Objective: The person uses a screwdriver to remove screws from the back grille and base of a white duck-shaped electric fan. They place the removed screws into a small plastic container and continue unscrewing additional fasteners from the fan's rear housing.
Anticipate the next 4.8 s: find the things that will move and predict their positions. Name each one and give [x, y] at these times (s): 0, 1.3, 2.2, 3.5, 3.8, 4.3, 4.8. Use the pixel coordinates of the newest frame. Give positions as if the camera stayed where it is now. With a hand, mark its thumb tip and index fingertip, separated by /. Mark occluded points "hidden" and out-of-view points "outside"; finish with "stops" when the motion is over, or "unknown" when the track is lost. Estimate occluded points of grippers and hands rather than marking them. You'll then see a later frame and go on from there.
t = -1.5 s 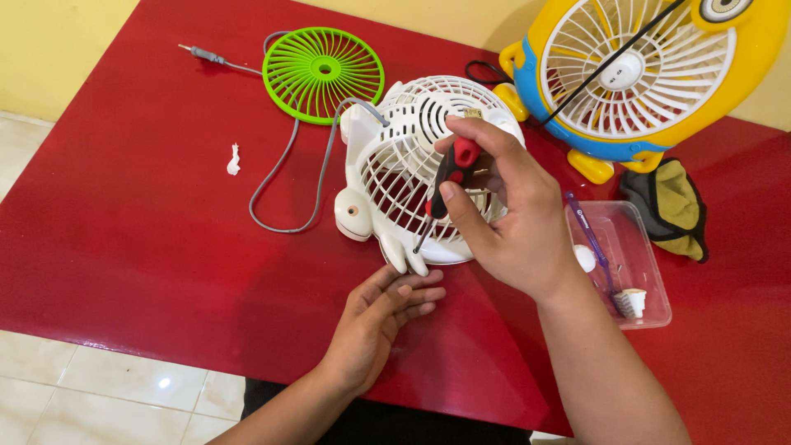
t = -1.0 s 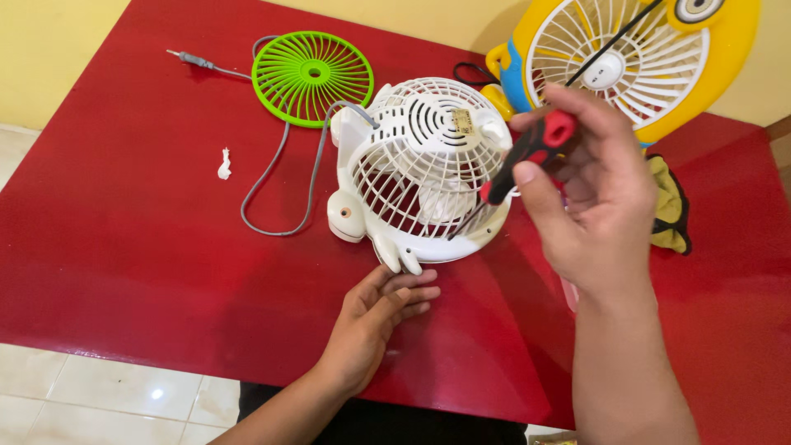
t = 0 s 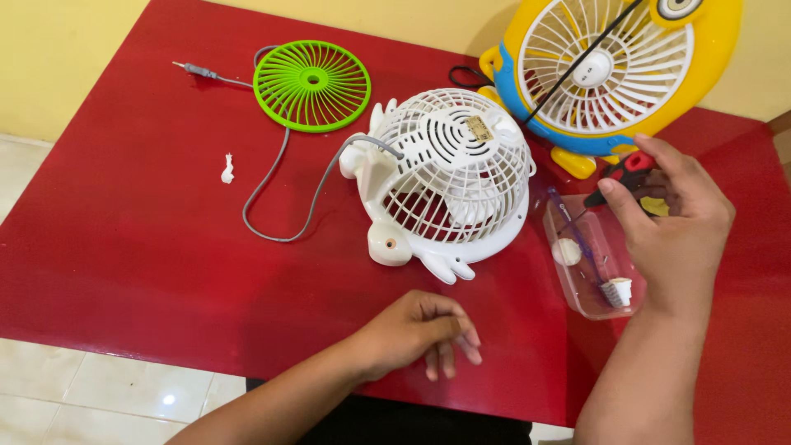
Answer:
red and black screwdriver: [611, 185] [505, 244] [459, 258] [455, 252] [461, 253] [464, 253] [472, 254]
left hand: [464, 323]/[471, 344] [409, 273]/[370, 232] [415, 286]/[375, 247] [418, 286]/[381, 257] [418, 287]/[380, 264] [404, 301]/[400, 273] [395, 303]/[396, 273]
right hand: [604, 188]/[641, 144] [511, 229]/[496, 207] [461, 268]/[454, 222] [452, 256]/[455, 232] [455, 256]/[457, 227] [457, 252]/[462, 220] [464, 250]/[467, 220]

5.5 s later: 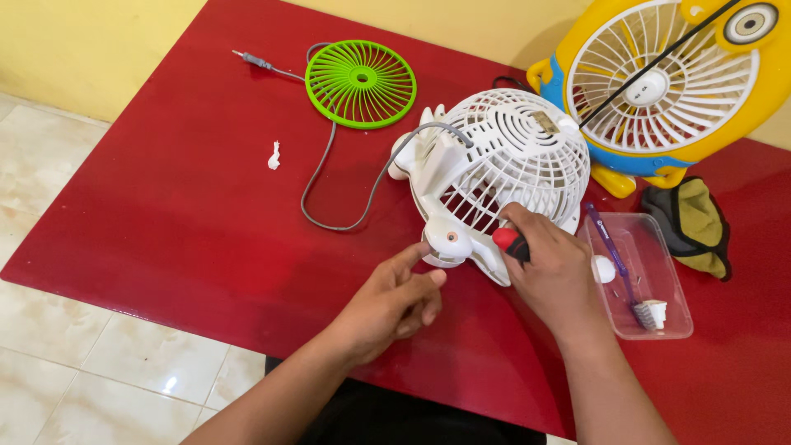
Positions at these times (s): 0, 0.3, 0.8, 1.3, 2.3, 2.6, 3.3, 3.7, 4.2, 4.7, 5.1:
red and black screwdriver: [513, 244] [508, 244] [511, 241] [508, 245] [555, 214] [476, 200] [477, 200] [478, 198] [473, 190] [465, 185] [470, 176]
white duck-shaped electric fan: [497, 180] [493, 178] [494, 177] [489, 180] [480, 175] [483, 176] [490, 179] stops
left hand: [440, 275]/[451, 249] [429, 269]/[441, 245] [431, 275]/[447, 254] [425, 270]/[443, 252] [415, 262]/[439, 252] [418, 269]/[438, 254] [409, 264]/[440, 253] [403, 260]/[441, 250] [401, 261]/[441, 251] [394, 252]/[436, 250] [393, 254]/[436, 248]
right hand: [498, 238]/[509, 211] [495, 237]/[504, 210] [498, 236]/[506, 209] [499, 243]/[503, 214] [546, 227]/[558, 195] [465, 213]/[478, 174] [463, 220]/[469, 180] [477, 207]/[475, 170] [468, 210]/[480, 151] [457, 191]/[459, 143] [475, 178]/[470, 124]

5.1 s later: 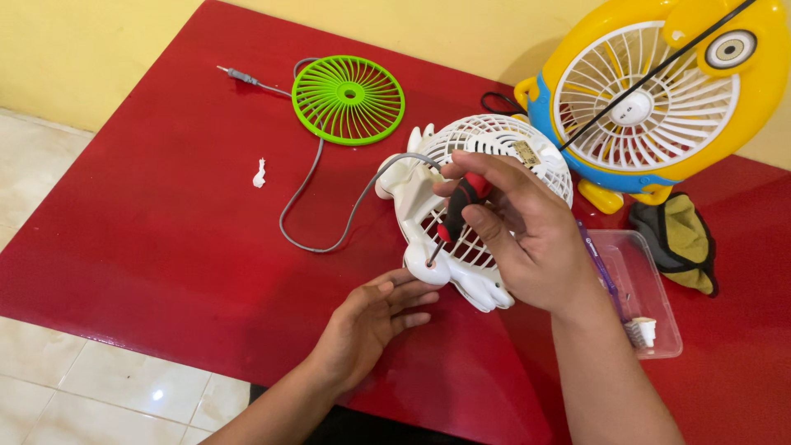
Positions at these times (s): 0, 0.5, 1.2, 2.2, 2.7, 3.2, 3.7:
right hand: [464, 211]/[458, 160] [473, 208]/[470, 156] [450, 227]/[457, 174] [444, 204]/[459, 158] [462, 197]/[480, 154] [454, 209]/[473, 158] [443, 222]/[456, 170]

